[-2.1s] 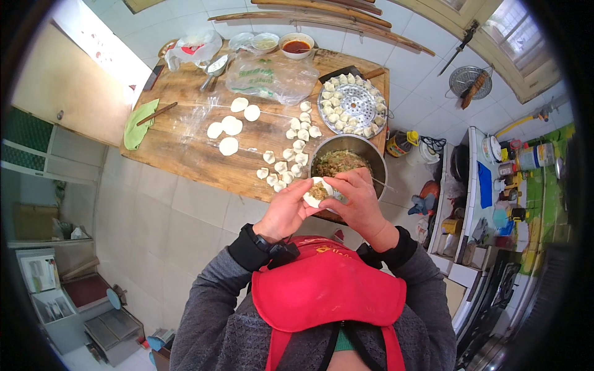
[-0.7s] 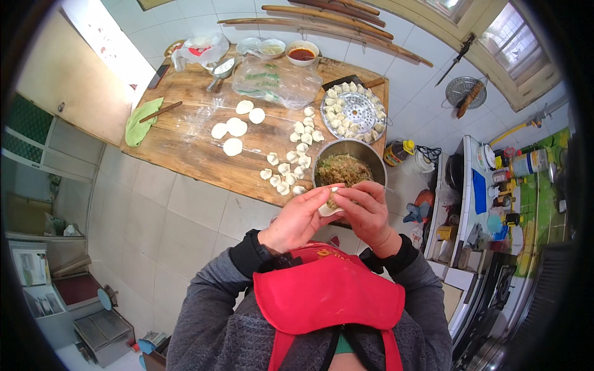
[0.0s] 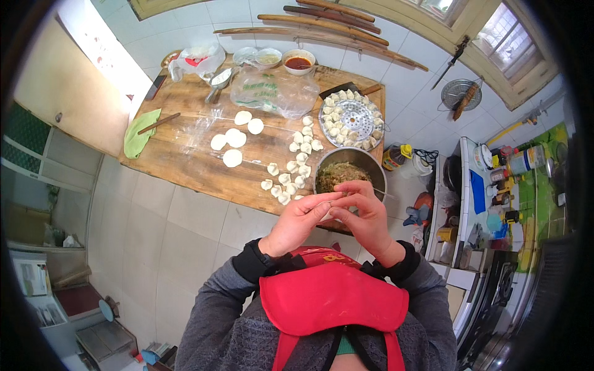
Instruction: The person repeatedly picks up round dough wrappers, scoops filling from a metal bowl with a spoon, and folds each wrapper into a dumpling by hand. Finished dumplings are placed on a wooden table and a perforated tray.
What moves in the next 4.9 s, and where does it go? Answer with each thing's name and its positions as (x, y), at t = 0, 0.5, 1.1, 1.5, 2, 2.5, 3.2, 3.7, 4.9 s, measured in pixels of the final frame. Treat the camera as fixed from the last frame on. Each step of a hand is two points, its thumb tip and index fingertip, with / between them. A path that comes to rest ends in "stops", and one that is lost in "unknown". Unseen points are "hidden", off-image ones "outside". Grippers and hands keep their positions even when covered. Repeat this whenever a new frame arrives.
filled dough wrapper (dumpling): (328, 211) (329, 201) (337, 197) (334, 195) (336, 197) (343, 201) (340, 213) (357, 204) (343, 219)
left hand: (327, 205)/(340, 194) (328, 212)/(333, 185) (333, 206)/(338, 192) (334, 205)/(330, 174) (320, 198)/(318, 173) (323, 199)/(324, 172) (346, 223)/(330, 159) (334, 203)/(362, 215) (338, 226)/(343, 213)
right hand: (334, 213)/(335, 204) (338, 205)/(340, 197) (343, 203)/(345, 195) (344, 200)/(354, 184) (339, 206)/(349, 177) (347, 214)/(356, 171) (338, 227)/(333, 193) (371, 181)/(325, 192) (348, 198)/(328, 203)

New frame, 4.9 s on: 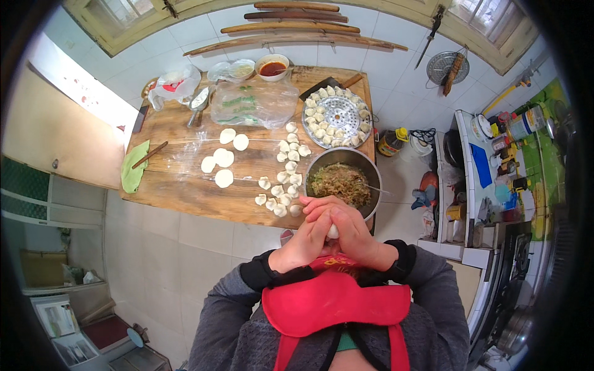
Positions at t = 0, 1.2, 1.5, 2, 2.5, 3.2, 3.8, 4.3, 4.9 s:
filled dough wrapper (dumpling): (332, 231) (327, 240) (321, 239) (301, 228) (299, 223) (286, 219) (275, 222) (258, 210) (260, 211)
left hand: (331, 237)/(334, 223) (324, 216)/(335, 232) (316, 211)/(332, 227) (286, 192)/(319, 214) (286, 192)/(322, 203) (272, 203)/(301, 207) (284, 223)/(281, 219) (261, 210)/(257, 204) (221, 180)/(214, 178)
right hand: (332, 212)/(313, 220) (325, 218)/(307, 221) (314, 225)/(303, 219) (317, 237)/(315, 206) (311, 215)/(310, 210) (303, 217)/(305, 215) (318, 217)/(318, 208) (379, 204)/(377, 192) (390, 210)/(388, 206)

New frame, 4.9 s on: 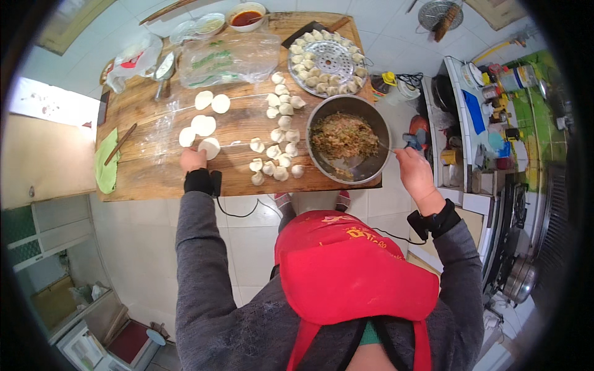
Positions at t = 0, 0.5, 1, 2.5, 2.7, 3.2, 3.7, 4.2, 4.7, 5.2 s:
round dough wrapper (dumpling): (209, 147) (202, 145) (244, 175) (357, 154) (359, 150) (349, 150) (359, 142) (380, 158) (384, 170) (400, 184)
metal spoon: (383, 147) (379, 152) (374, 160) (378, 161) (366, 153) (384, 155) (382, 139) (389, 132) hidden hidden
left hand: (203, 151)/(195, 151) (202, 148)/(201, 151) (228, 171)/(233, 161) (326, 136)/(341, 133) (326, 134)/(341, 132) (320, 135)/(335, 130) (327, 125)/(343, 125) (342, 136)/(352, 134) (343, 141)/(362, 138) (362, 152)/(378, 145)
right hand: (401, 161)/(398, 156) (397, 165)/(394, 160) (393, 162)/(390, 163) (391, 173)/(389, 164) (388, 176)/(385, 165) (400, 169)/(399, 160) (391, 156)/(391, 151) (372, 162)/(376, 155) (383, 174)/(380, 169) (385, 172)/(385, 162)

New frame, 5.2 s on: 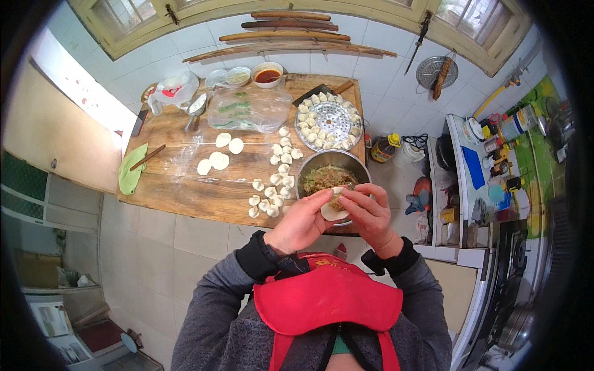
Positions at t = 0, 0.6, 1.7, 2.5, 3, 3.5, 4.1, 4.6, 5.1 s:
round dough wrapper (dumpling): (335, 204) (325, 206) (320, 213) (319, 208) (320, 202) (331, 210) (326, 214) (336, 216) (336, 213)
left hand: (327, 190)/(344, 186) (320, 199)/(337, 188) (323, 223)/(325, 205) (317, 213)/(310, 184) (306, 203)/(299, 175) (313, 205)/(308, 177) (334, 223)/(314, 174) (314, 214)/(352, 209) (317, 191)/(331, 226)
right hand: (348, 210)/(342, 198) (333, 208)/(331, 199) (332, 215)/(331, 206) (330, 215)/(340, 191) (330, 212)/(342, 203) (324, 238)/(338, 162) (326, 226)/(320, 193) (351, 196)/(309, 202) (347, 188)/(291, 194)

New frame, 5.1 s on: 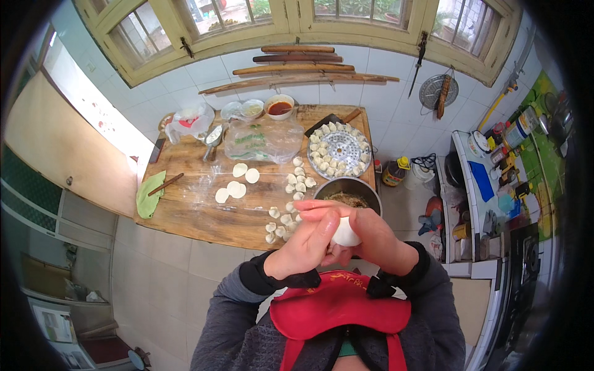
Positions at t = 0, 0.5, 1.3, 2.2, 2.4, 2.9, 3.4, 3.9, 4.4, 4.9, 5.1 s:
round dough wrapper (dumpling): (345, 232) (345, 232) (344, 232) (335, 246) (335, 241) (327, 234) (316, 237) (284, 233) (262, 223) stops
left hand: (328, 213)/(342, 244) (346, 241)/(344, 225) (338, 217)/(353, 229) (334, 228)/(343, 242) (335, 224)/(347, 236) (310, 210)/(342, 227) (308, 222)/(333, 226) (288, 238)/(284, 228) (263, 215)/(260, 214) (236, 190)/(233, 183) (235, 190)/(230, 187)
right hand: (352, 208)/(305, 217) (338, 220)/(317, 217) (346, 216)/(327, 222) (332, 229)/(320, 228) (333, 225)/(319, 224) (329, 245)/(330, 210) (324, 233)/(323, 228) (327, 231)/(323, 218) (379, 232)/(378, 220) (384, 228)/(382, 222) (386, 236)/(385, 232)

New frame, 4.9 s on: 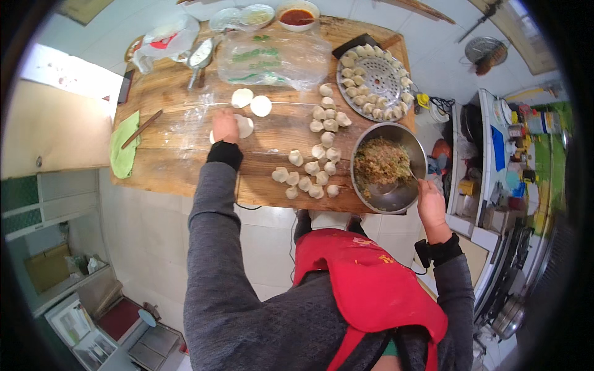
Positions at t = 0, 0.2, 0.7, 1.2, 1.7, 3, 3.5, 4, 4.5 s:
round dough wrapper: (238, 123) (233, 122) (221, 125) (293, 197) (354, 222) (414, 186) (412, 174) (414, 172) (415, 178)
metal spoon: (412, 175) (413, 186) (417, 181) (405, 190) (386, 201) (426, 188) (423, 185) (436, 186) (412, 166)
left hand: (234, 122)/(230, 113) (231, 122)/(225, 117) (213, 125)/(210, 126) (269, 192)/(276, 182) (338, 208)/(339, 204) (384, 164)/(395, 160) (383, 156)/(390, 150) (385, 156)/(393, 151) (385, 161)/(394, 157)
right hand: (422, 189)/(419, 181) (425, 200)/(424, 195) (431, 196)/(431, 194) (422, 193)/(420, 193) (406, 200)/(403, 200) (433, 198)/(434, 189) (434, 206)/(434, 198) (439, 205)/(443, 194) (418, 179)/(417, 171)

